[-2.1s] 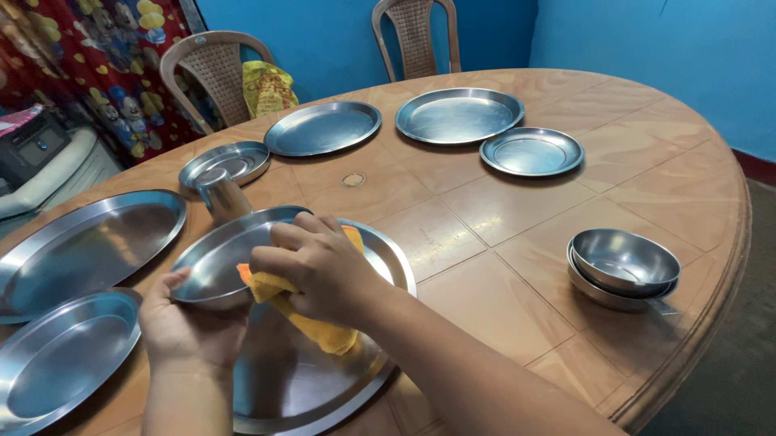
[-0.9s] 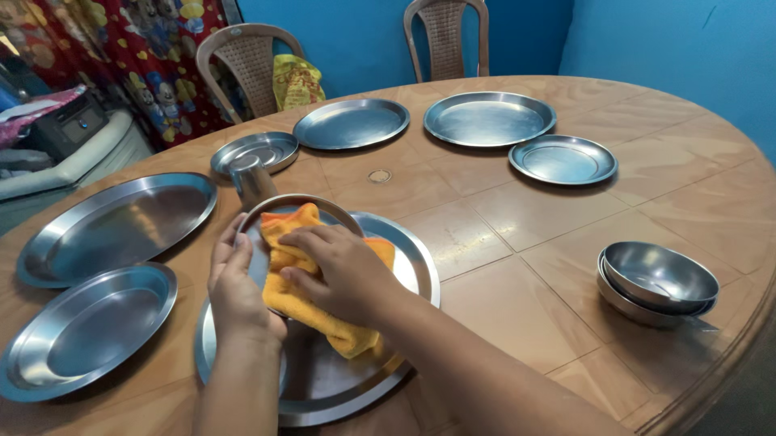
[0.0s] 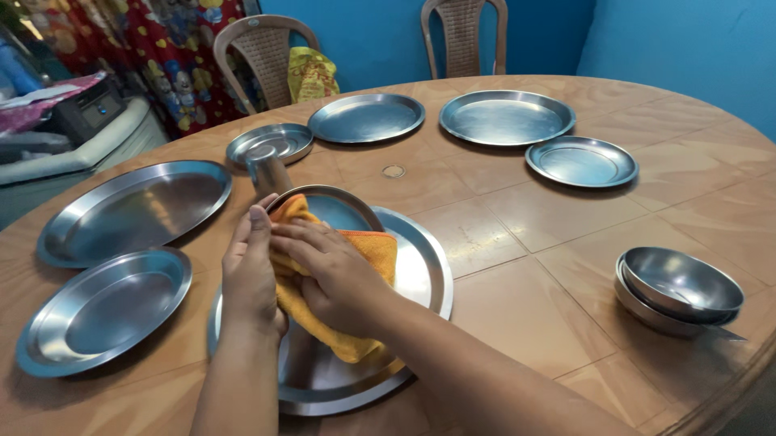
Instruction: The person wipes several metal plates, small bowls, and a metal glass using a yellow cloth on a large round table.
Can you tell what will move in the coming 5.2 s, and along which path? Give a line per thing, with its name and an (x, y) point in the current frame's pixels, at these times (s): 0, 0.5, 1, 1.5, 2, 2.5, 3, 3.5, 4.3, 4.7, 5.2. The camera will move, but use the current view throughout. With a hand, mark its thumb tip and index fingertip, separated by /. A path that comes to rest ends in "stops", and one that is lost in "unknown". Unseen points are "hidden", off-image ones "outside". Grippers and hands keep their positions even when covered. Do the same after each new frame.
small straight-rimmed steel plate: (321, 246) (325, 247) (307, 236) (288, 226) (299, 232) (310, 233) (316, 240) (326, 241) (263, 233) (272, 241) (310, 233)
yellow cloth: (330, 279) (342, 284) (354, 263) (338, 308) (341, 294) (332, 273) (326, 292) (330, 299) (319, 316) (333, 315) (349, 315)
left hand: (254, 208)/(278, 196) (265, 212)/(285, 202) (253, 210)/(261, 193) (215, 212)/(222, 193) (220, 208)/(245, 202) (242, 205)/(259, 192) (242, 213)/(267, 198) (270, 212)/(279, 196) (196, 246)/(196, 224) (205, 240)/(221, 226) (293, 233)/(236, 203)
right hand: (307, 274)/(273, 234) (314, 276)/(282, 259) (318, 249)/(332, 194) (304, 294)/(284, 271) (312, 291)/(291, 285) (308, 257)/(305, 202) (305, 278)/(282, 225) (301, 290)/(273, 238) (279, 313)/(264, 276) (296, 313)/(287, 281) (322, 288)/(301, 258)

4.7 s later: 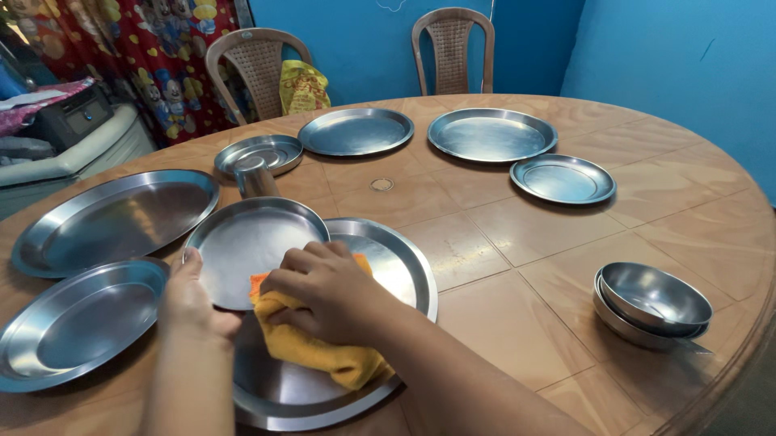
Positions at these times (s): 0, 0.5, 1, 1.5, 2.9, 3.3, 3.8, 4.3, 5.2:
small straight-rimmed steel plate: (256, 252) (294, 245) (293, 245) (285, 257) (272, 250) (290, 264) (295, 264) (301, 260) (290, 253)
yellow cloth: (315, 327) (331, 327) (331, 325) (329, 328) (303, 330) (326, 303) (334, 291) (329, 293) (342, 276)
left hand: (187, 251)/(204, 237) (277, 245)/(220, 214) (260, 243)/(239, 216) (234, 248)/(242, 228) (232, 225)/(251, 267) (217, 220)/(245, 261) (215, 219)/(236, 261) (261, 225)/(271, 274) (204, 223)/(220, 263)
right hand: (278, 325)/(269, 293) (305, 300)/(284, 270) (294, 310)/(290, 281) (287, 316)/(295, 285) (263, 297)/(285, 271) (296, 255)/(321, 248) (313, 234)/(328, 232) (307, 239)/(323, 238) (341, 201)/(342, 222)

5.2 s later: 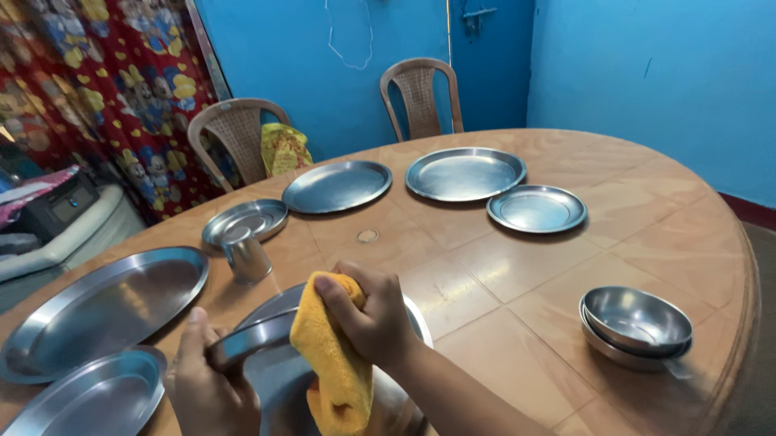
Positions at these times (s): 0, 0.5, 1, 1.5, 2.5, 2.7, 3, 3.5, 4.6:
small straight-rimmed steel plate: (279, 333) (277, 335) (295, 334) (299, 332) (291, 328) (295, 332) (282, 335) (276, 338) (292, 342)
yellow cloth: (333, 351) (324, 341) (326, 343) (317, 342) (330, 324) (318, 345) (337, 344) (346, 345) (347, 341)
left hand: (191, 315)/(210, 354) (201, 312)/(213, 344) (255, 310)/(267, 336) (264, 317)/(273, 346) (225, 316)/(243, 331) (263, 316)/(273, 350) (199, 316)/(229, 336) (184, 327)/(214, 322) (210, 325)/(242, 315)
right hand: (322, 277)/(328, 294) (314, 285)/(324, 303) (310, 294)/(330, 304) (303, 302)/(324, 309) (320, 275)/(332, 298) (304, 302)/(324, 310) (326, 271)/(330, 288) (338, 268)/(334, 286) (338, 265)/(331, 278)

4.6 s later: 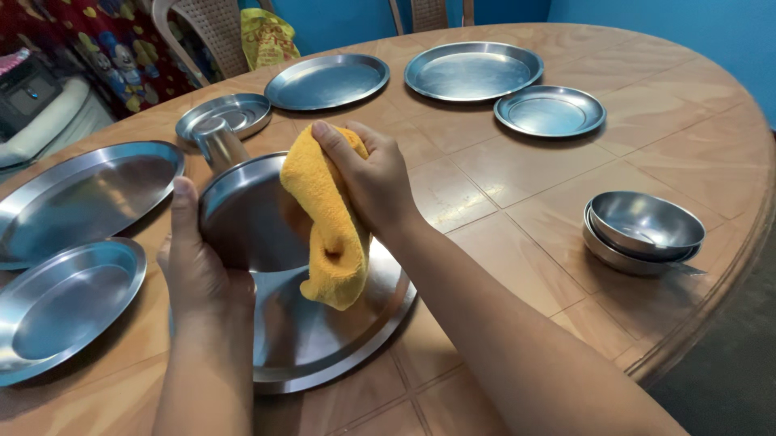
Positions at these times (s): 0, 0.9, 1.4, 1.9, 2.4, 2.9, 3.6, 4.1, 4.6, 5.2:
small straight-rimmed steel plate: (269, 214) (247, 211) (268, 219) (259, 177) (279, 193) (285, 190) (255, 216) (258, 220) (266, 216) (256, 218)
yellow cloth: (327, 216) (319, 224) (317, 228) (299, 200) (296, 187) (278, 213) (309, 245) (321, 268) (301, 268) (302, 259)
left hand: (177, 188)/(215, 187) (147, 186)/(171, 179) (189, 178)/(217, 191) (172, 190)/(226, 163) (196, 182)/(245, 167) (180, 183)/(234, 159) (164, 198)/(209, 198) (196, 205)/(213, 185) (189, 195)/(206, 179) (178, 193)/(193, 173)
right hand: (317, 129)/(311, 150) (308, 134)/(302, 161) (305, 139)/(305, 159) (289, 170)/(320, 103) (266, 188)/(293, 105) (246, 218)/(237, 142) (316, 157)/(310, 177) (269, 205)/(291, 212) (260, 241)/(269, 217) (275, 237)/(258, 185)

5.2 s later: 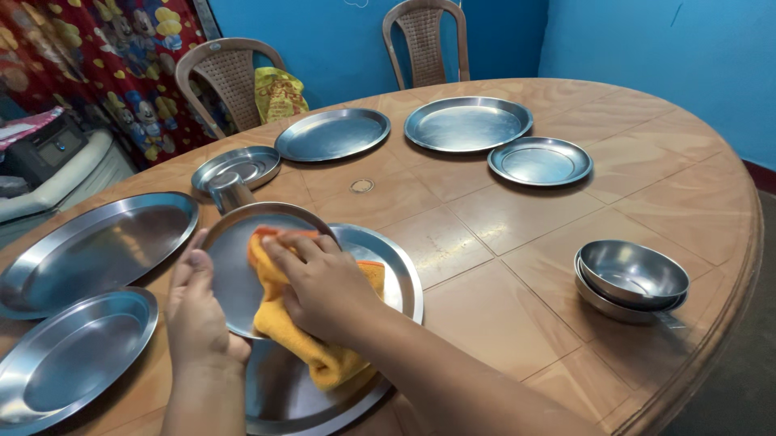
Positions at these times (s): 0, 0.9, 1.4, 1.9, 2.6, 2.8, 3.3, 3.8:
small straight-rimmed steel plate: (267, 269) (254, 286) (270, 293) (265, 283) (225, 302) (220, 300) (226, 311) (237, 306)
yellow cloth: (309, 309) (377, 310) (408, 291) (452, 257) (385, 306) (397, 305) (395, 307) (389, 341)
large round steel plate: (303, 329) (303, 337) (336, 312) (389, 266) stops
left hand: (196, 248)/(210, 228) (182, 267)/(190, 264) (203, 270)/(215, 268) (197, 272)/(220, 267) (152, 286)/(161, 273) (149, 290)/(161, 279) (193, 304)/(166, 295) (243, 308)/(201, 282)
right hand: (284, 288)/(269, 238) (369, 278)/(369, 267) (401, 257)/(397, 249) (446, 239)/(437, 220) (339, 332)/(330, 282) (357, 332)/(344, 275) (353, 321)/(344, 282) (344, 341)/(339, 308)

